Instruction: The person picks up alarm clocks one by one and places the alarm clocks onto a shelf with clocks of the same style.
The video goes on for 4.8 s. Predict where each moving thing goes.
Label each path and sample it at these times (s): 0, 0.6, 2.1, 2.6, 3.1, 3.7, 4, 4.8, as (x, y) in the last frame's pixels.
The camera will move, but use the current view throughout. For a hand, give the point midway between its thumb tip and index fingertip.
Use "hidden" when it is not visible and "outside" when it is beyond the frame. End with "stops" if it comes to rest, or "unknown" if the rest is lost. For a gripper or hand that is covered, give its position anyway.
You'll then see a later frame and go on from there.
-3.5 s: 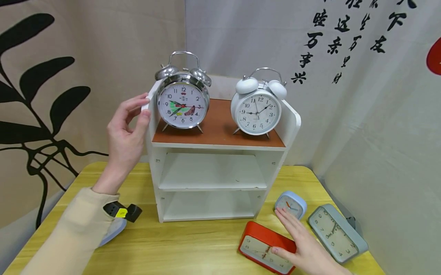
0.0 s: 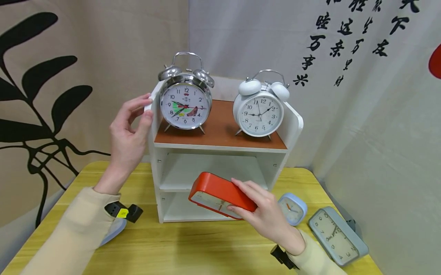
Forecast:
red rectangular alarm clock: (221, 196) (209, 182) (194, 170) (192, 169) (192, 169) (194, 170) (193, 169) (190, 168)
right hand: (225, 195) (210, 182) (191, 169) (189, 167) (191, 165) (193, 163) (193, 163) (189, 162)

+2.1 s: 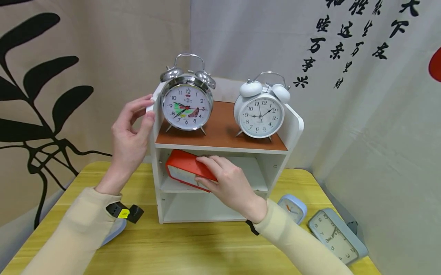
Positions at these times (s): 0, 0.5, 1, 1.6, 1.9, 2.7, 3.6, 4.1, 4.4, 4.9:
right hand: (192, 170) (190, 168) (192, 166) (194, 164) (193, 163) (189, 163) (188, 163) (187, 178) (199, 198) (233, 205)

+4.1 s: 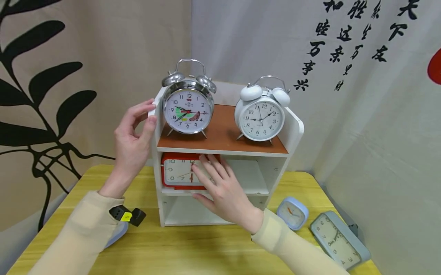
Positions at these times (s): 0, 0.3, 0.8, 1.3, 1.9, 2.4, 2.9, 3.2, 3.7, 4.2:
right hand: (189, 181) (200, 201) (234, 207) (284, 207) (315, 212) (325, 215) (329, 218) (329, 221) (330, 225) (336, 227)

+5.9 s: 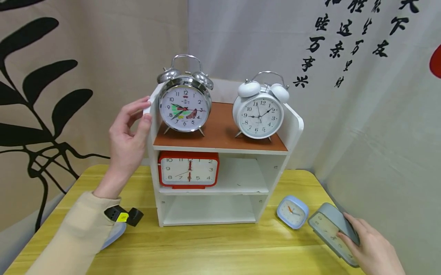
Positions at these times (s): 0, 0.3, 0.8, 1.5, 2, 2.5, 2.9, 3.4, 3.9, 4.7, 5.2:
gray rectangular alarm clock: (336, 234) (329, 232) (310, 230) (289, 226) (278, 217) (267, 209) (257, 202) (250, 192) (246, 186) (243, 184) (243, 181)
right hand: (335, 223) (329, 224) (310, 226) (286, 222) (279, 216) (268, 210) (260, 202) (250, 191) (246, 187) (243, 183) (242, 180)

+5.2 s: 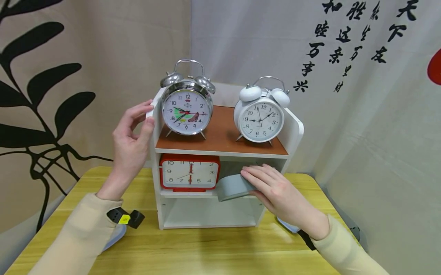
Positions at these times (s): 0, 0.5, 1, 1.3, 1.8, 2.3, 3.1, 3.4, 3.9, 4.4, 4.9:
gray rectangular alarm clock: (244, 184) (244, 183) (245, 181) (245, 180) (245, 180) (246, 179) (247, 179) (247, 178) (247, 176) stops
right hand: (243, 183) (240, 180) (241, 178) (239, 178) (235, 178) (237, 177) (239, 176) (239, 175) (239, 173) (238, 172) (237, 170)

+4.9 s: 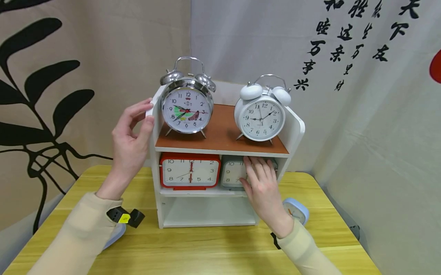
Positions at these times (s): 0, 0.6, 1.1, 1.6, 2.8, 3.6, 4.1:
right hand: (237, 169) (237, 168) (236, 175) (250, 187) (291, 195) (292, 205) (291, 208)

